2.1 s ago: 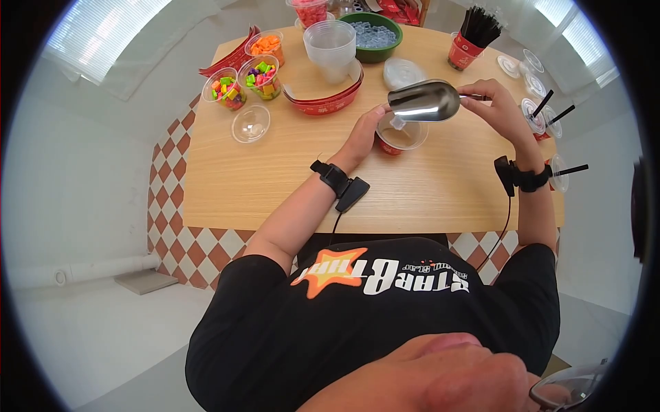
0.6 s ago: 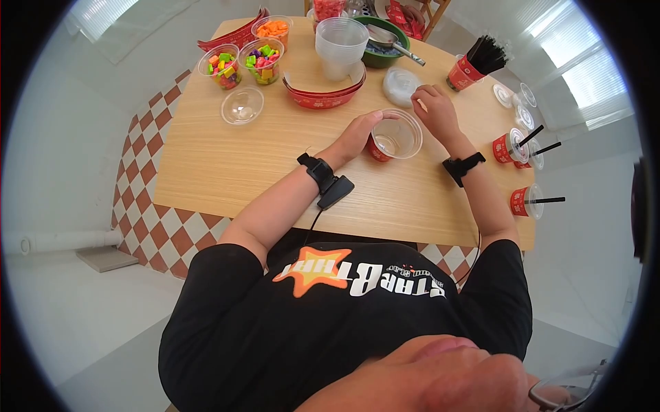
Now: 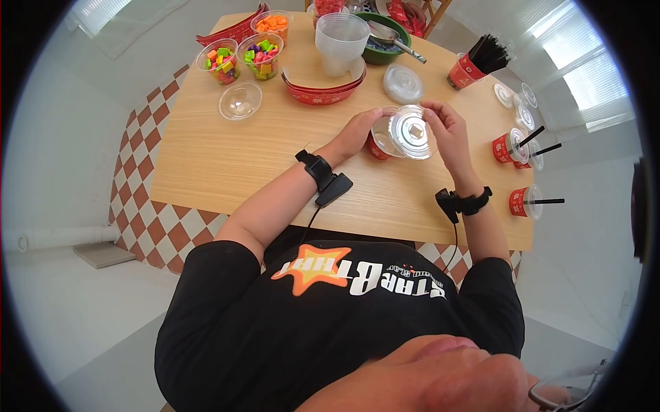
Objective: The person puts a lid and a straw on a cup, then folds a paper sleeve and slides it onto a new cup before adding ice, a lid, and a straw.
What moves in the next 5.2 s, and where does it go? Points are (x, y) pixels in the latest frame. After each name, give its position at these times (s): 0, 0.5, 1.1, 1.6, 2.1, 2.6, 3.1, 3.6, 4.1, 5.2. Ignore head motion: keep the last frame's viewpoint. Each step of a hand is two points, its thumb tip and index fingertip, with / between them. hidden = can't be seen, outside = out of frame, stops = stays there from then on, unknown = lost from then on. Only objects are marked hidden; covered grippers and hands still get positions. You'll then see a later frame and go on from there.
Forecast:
clear plastic cup: (392, 135) (389, 137) (388, 138) (392, 135) (393, 135) (392, 134) (438, 145) (508, 186) stops
red paper cup sleeve: (376, 149) (375, 148) (376, 149) (377, 146) (379, 148) (377, 148) (416, 151) (495, 186) stops
clear plastic lid: (411, 132) (393, 132) (393, 134) (397, 131) (397, 131) (396, 129) (446, 141) (515, 184) stops
black straw: hidden hidden hidden hidden (465, 98) (415, 126) (468, 137) (531, 185) stops
left hand: (378, 107)/(399, 115) (378, 109)/(399, 114) (379, 110)/(399, 115) (379, 109)/(398, 117) (380, 109)/(400, 117) (379, 108)/(400, 117) (385, 113)/(402, 116) (384, 112)/(402, 123) (384, 112)/(403, 124) (551, 361)/(543, 353)
right hand: (428, 109)/(422, 101) (381, 151)/(391, 103) (395, 136)/(401, 95) (493, 63)/(503, 58) (515, 82)/(520, 74) (418, 133)/(435, 111) (434, 163)/(468, 134) (502, 188)/(522, 189) (506, 198)/(529, 202) (485, 208)/(495, 210)

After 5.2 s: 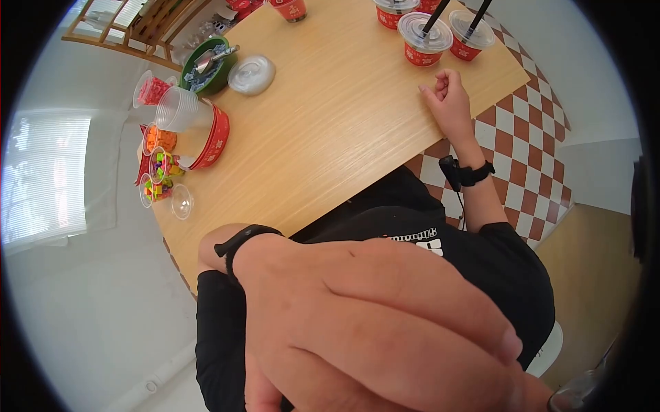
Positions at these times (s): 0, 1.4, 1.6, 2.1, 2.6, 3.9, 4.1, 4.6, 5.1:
clear plastic cup: (424, 42) (403, 52) (410, 73) (405, 123) (403, 138) (426, 47) stops
red paper cup sleeve: (422, 55) (418, 63) (413, 73) (395, 110) (397, 130) (422, 63) (421, 56) (426, 55) (418, 56)
clear plastic lid: (425, 32) (401, 48) (413, 69) (414, 136) (412, 152) (426, 41) (428, 35) stops
black straw: (436, 14) (391, 41) (416, 60) (440, 160) (434, 164) (435, 20) (440, 15) stops
left hand: outside/(429, 393) (382, 33)/(391, 31) (391, 54)/(396, 53) (397, 145)/(394, 101) (399, 170)/(400, 122) (254, 390)/(233, 392) (236, 405)/outside (171, 384)/(189, 393) (239, 204)/(269, 190)
right hand: (421, 88)/(436, 78) (421, 90)/(437, 59) (416, 100)/(437, 67) (430, 147)/(423, 103) (435, 164)/(418, 121) (412, 65)/(443, 36) (419, 64)/(446, 39) (453, 57)/(461, 43) (430, 45)/(460, 19)

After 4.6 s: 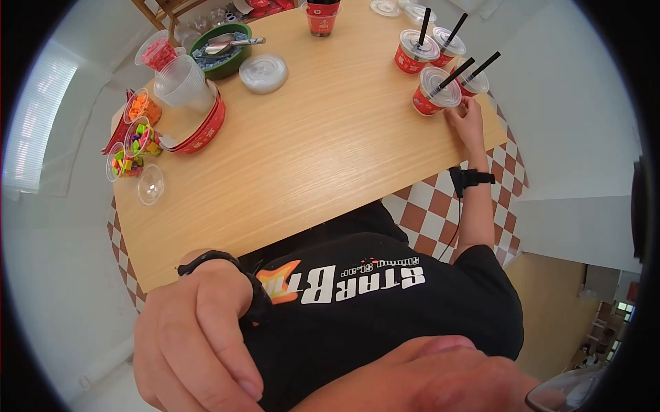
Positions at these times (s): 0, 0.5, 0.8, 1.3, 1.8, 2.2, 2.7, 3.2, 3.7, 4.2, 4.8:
clear plastic cup: (434, 93) (435, 94) (429, 93) (386, 119) (402, 115) (393, 109) (393, 109) (393, 109) (393, 109) (401, 109) (375, 118)
red paper cup sleeve: (425, 102) (424, 102) (416, 101) (363, 137) (346, 142) (382, 162) (379, 153) (381, 156) (373, 148) (357, 127) (362, 135)
clear plastic lid: (439, 87) (441, 88) (436, 88) (399, 112) (405, 111) (394, 104) (394, 104) (394, 104) (394, 104) (404, 105) (378, 111)
black straw: (456, 73) (457, 74) (455, 75) (428, 94) (421, 100) (418, 90) (418, 90) (418, 90) (418, 90) (418, 90) (391, 89)
left hand: outside (313, 186)/(332, 182) (377, 154)/(372, 133) (378, 166)/(355, 104) (347, 166)/(347, 114) (360, 182)/(400, 157) (371, 198)/(376, 121) (369, 202)/(376, 121) (370, 155)/(369, 110) (348, 105)/(351, 114) (340, 102)/(348, 102)
right hand: (449, 109)/(459, 98) (440, 96)/(469, 79) (428, 99)/(454, 73) (407, 144)/(407, 85) (406, 127)/(437, 90) (430, 166)/(390, 108) (406, 196)/(402, 105) (396, 194)/(398, 110) (400, 161)/(417, 102) (397, 129)/(418, 104) (383, 137)/(391, 110)

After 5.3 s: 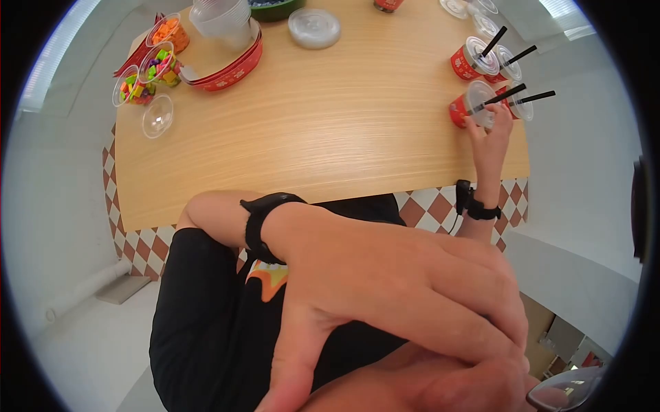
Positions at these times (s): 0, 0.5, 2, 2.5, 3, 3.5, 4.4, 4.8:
red paper cup sleeve: hidden hidden (220, 70) (278, 62) (304, 75) (311, 65) (315, 69) (348, 87)
left hand: outside/(480, 374) outside (247, 64)/(239, 59) (304, 77)/(304, 69) (246, 47)/(246, 31) (259, 48)/(279, 29) (335, 98)/(326, 46) (343, 106)/(334, 42)
right hand: (468, 118)/(486, 106) (494, 117)/(518, 111) (311, 95)/(309, 81) (338, 57)/(335, 41) (348, 61)/(360, 37) (340, 73)/(355, 53) (333, 95)/(348, 76) (342, 117)/(370, 94)

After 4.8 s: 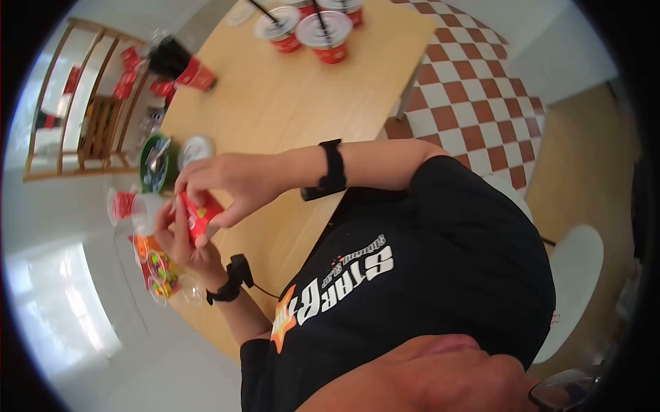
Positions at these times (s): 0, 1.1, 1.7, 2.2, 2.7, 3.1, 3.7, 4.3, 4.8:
red paper cup sleeve: (200, 214) (174, 268) (173, 280) (174, 279) (174, 279) (189, 269) (173, 258) (177, 263) (175, 267)
left hand: (204, 230)/(176, 197) (171, 300)/(154, 254) (203, 295)/(160, 268) (205, 289)/(164, 268) (205, 290)/(164, 269) (200, 292)/(169, 261) (162, 280)/(152, 251) (163, 285)/(151, 261) (161, 289)/(149, 266)
right hand: (215, 230)/(210, 202) (188, 276)/(174, 262) (188, 282)/(179, 265) (189, 286)/(177, 266) (193, 287)/(181, 269) (295, 237)/(274, 207) (483, 271)/(499, 276) (482, 268)/(497, 270) (485, 269)/(502, 279)

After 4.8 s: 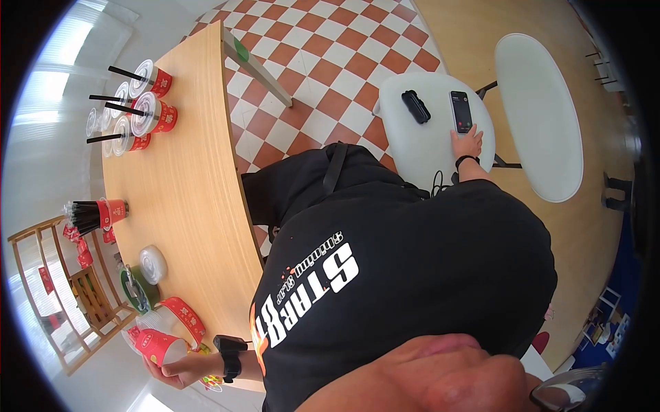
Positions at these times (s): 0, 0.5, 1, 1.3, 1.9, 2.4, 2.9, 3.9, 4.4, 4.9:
red paper cup sleeve: (159, 346) (161, 345) (153, 344) (151, 341) (147, 339) (146, 337) (144, 332) (148, 331) (158, 317) (163, 318)
left hand: (156, 368)/(143, 358) (159, 371)/(145, 359) (153, 370)/(136, 356) (149, 366)/(134, 353) (149, 366)/(130, 350) (147, 363)/(130, 349) (143, 357)/(127, 345) (149, 357)/(130, 341) (182, 309)/(143, 318) (185, 311)/(153, 321)
right hand: (452, 132)/(475, 124) (454, 128)/(472, 116) (449, 122)/(467, 109) (452, 125)/(475, 118) (452, 119)/(473, 106) (452, 120)/(472, 104) (452, 120)/(472, 105) (450, 109)/(475, 103) (182, 255)/(135, 234) (179, 310)/(143, 305)

